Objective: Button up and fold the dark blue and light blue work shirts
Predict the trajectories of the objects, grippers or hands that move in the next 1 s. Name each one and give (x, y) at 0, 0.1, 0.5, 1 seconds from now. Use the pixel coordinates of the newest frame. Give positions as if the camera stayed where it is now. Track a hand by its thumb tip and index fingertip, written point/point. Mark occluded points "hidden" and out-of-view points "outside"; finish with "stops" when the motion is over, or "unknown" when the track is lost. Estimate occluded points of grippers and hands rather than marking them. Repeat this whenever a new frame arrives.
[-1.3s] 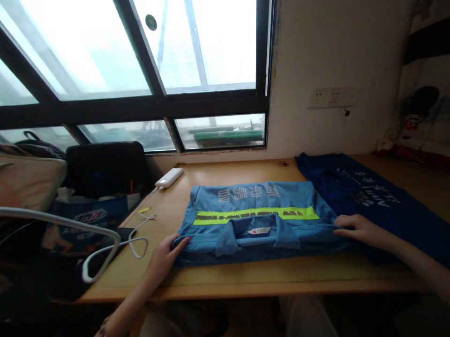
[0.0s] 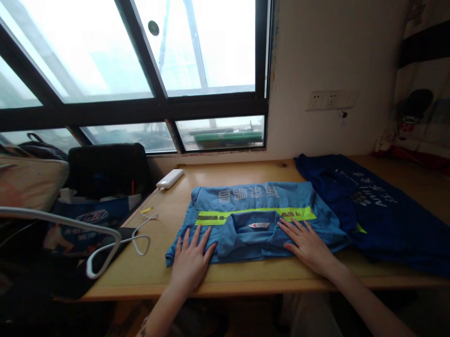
left hand: (213, 246)/(211, 229) (207, 249)/(205, 231) (197, 248)/(198, 234) (225, 198)/(221, 191)
right hand: (286, 245)/(279, 225) (298, 243)/(293, 224) (314, 243)/(310, 228) (281, 198)/(281, 190)

